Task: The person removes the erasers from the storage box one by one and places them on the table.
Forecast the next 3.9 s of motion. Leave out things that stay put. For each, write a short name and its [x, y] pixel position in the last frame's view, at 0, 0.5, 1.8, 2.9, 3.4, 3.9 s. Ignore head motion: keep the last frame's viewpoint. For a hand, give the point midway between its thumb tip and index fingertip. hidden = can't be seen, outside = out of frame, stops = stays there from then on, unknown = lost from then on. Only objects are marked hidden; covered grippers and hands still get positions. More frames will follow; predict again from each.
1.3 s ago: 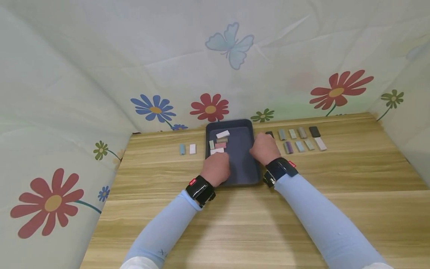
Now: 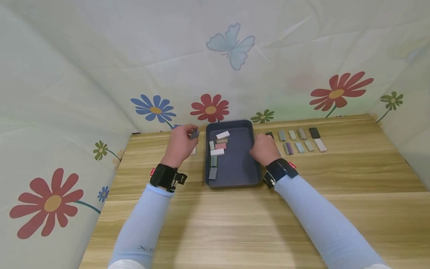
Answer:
dark blue-gray eraser: [193, 134] [171, 142] [173, 149] stops
left hand: [202, 134] [178, 142] [177, 147] [228, 168] [226, 171] [225, 170]

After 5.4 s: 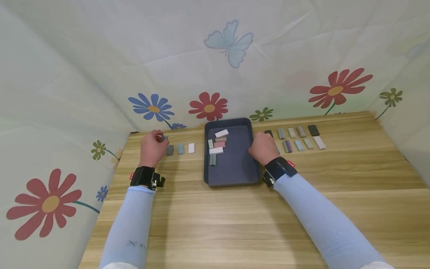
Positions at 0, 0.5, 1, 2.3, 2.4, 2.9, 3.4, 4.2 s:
gray eraser: [162, 138] [157, 147] [159, 147] stops
left hand: [171, 137] [163, 145] [163, 145] [219, 147] [221, 151] [225, 155] [220, 157] [217, 156]

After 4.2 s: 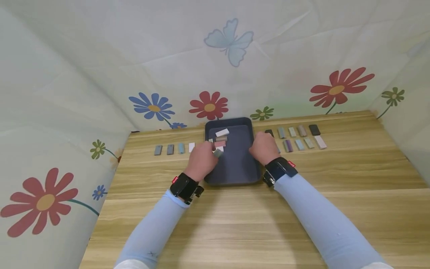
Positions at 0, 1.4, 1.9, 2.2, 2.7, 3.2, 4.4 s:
green eraser: [218, 153] [149, 147] [149, 148] stops
left hand: [217, 155] [153, 149] [154, 149] [160, 138] [204, 129] [226, 147] [226, 152]

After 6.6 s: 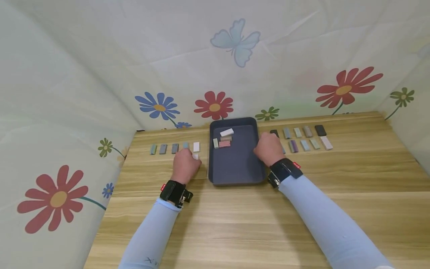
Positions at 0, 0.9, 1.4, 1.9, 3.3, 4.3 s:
left hand: [199, 160] [202, 136] [227, 132] [231, 147] [232, 150] [227, 148]

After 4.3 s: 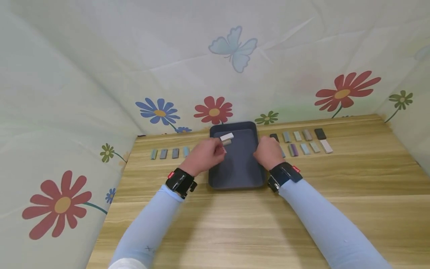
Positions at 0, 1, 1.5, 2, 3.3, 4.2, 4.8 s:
pink eraser: [224, 151] [186, 162] [186, 167] [186, 167] hidden [183, 167] [183, 167]
left hand: [227, 152] [189, 161] [188, 165] [189, 166] [230, 128] [233, 144] [235, 152]

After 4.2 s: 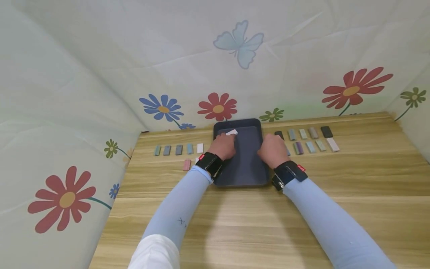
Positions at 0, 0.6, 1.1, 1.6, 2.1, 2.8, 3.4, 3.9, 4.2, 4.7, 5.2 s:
tan-brown eraser: hidden hidden hidden [218, 145] [173, 145] [177, 159] [176, 160] stops
left hand: [237, 142] [239, 149] [245, 161] [222, 144] [182, 146] [180, 157] [179, 159] [187, 135] [213, 127] [237, 142] [235, 151]

